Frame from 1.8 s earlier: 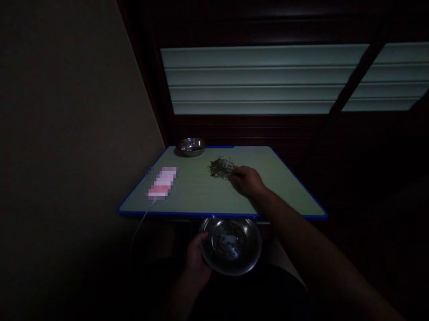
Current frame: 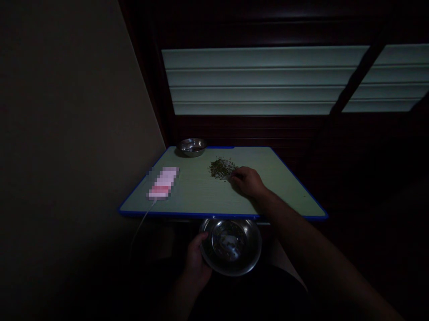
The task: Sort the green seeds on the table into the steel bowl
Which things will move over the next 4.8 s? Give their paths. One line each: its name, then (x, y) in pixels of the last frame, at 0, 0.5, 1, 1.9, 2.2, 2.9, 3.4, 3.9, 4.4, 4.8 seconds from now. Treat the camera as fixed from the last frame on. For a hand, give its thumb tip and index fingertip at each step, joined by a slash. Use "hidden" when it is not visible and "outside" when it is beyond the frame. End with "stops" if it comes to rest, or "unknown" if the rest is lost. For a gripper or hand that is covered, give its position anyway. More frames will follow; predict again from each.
clear plastic semicircular scraper: (229, 172) (228, 172) (228, 171) (227, 171) (227, 173) (231, 172) (225, 179) (223, 181) (220, 181) (219, 185)
small bunch of green seeds: hidden hidden hidden hidden hidden (223, 181) (223, 183) (222, 186) (220, 186) (220, 190)
right hand: (233, 178)/(231, 178) (232, 178)/(230, 178) (232, 177)/(231, 177) (230, 178)/(228, 178) (230, 178)/(228, 178) (237, 175)/(234, 170) (233, 177)/(230, 171) (231, 178)/(227, 172) (226, 179)/(223, 174) (224, 182)/(220, 177)

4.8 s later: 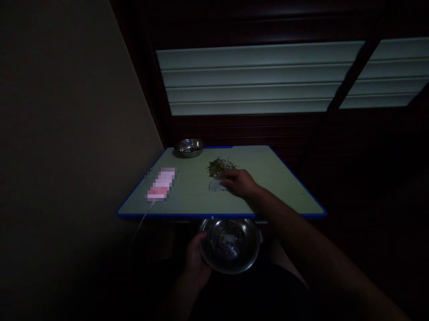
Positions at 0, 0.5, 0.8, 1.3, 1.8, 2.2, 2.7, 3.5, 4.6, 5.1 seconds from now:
clear plastic semicircular scraper: (217, 185) (220, 192) (223, 196) (226, 204) (227, 208) (224, 203) (222, 207) (229, 182) (240, 167) (239, 168)
small bunch of green seeds: (219, 190) (222, 198) (224, 202) (225, 211) hidden hidden hidden hidden hidden hidden
right hand: (223, 182)/(219, 177) (223, 190)/(220, 185) (225, 196)/(224, 190) (225, 204)/(228, 196) (226, 208)/(227, 200) (224, 201)/(226, 194) (219, 204)/(219, 199) (233, 179)/(237, 176) (244, 169)/(244, 170) (244, 170)/(241, 171)

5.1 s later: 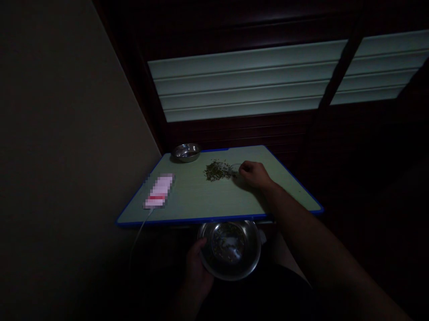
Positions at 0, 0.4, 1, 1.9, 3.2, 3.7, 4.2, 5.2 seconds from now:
clear plastic semicircular scraper: (236, 169) (228, 171) (227, 173) stops
right hand: (240, 171)/(238, 173) (232, 174)/(231, 174) (231, 176)/(229, 178) stops

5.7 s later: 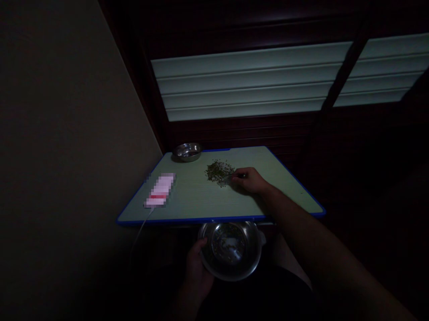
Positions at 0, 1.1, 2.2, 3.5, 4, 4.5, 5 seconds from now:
clear plastic semicircular scraper: (229, 177) (225, 188) (228, 205) (228, 209) (227, 205) (229, 181) (233, 175)
small bunch of green seeds: (223, 185) (223, 194) (225, 212) hidden hidden hidden hidden
right hand: (233, 180)/(231, 181) (229, 186)/(224, 180) (227, 205)/(223, 199) (228, 209)/(224, 202) (228, 202)/(225, 197) (234, 183)/(235, 183) (238, 176)/(236, 177)

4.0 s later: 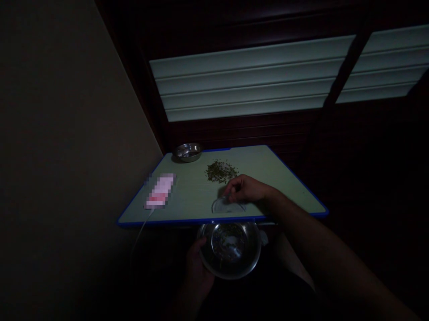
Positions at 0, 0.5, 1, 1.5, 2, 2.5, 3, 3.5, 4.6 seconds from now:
clear plastic semicircular scraper: (227, 205) (229, 181) (233, 175) stops
right hand: (228, 202)/(226, 197) (234, 183)/(235, 183) (238, 176)/(236, 177) stops

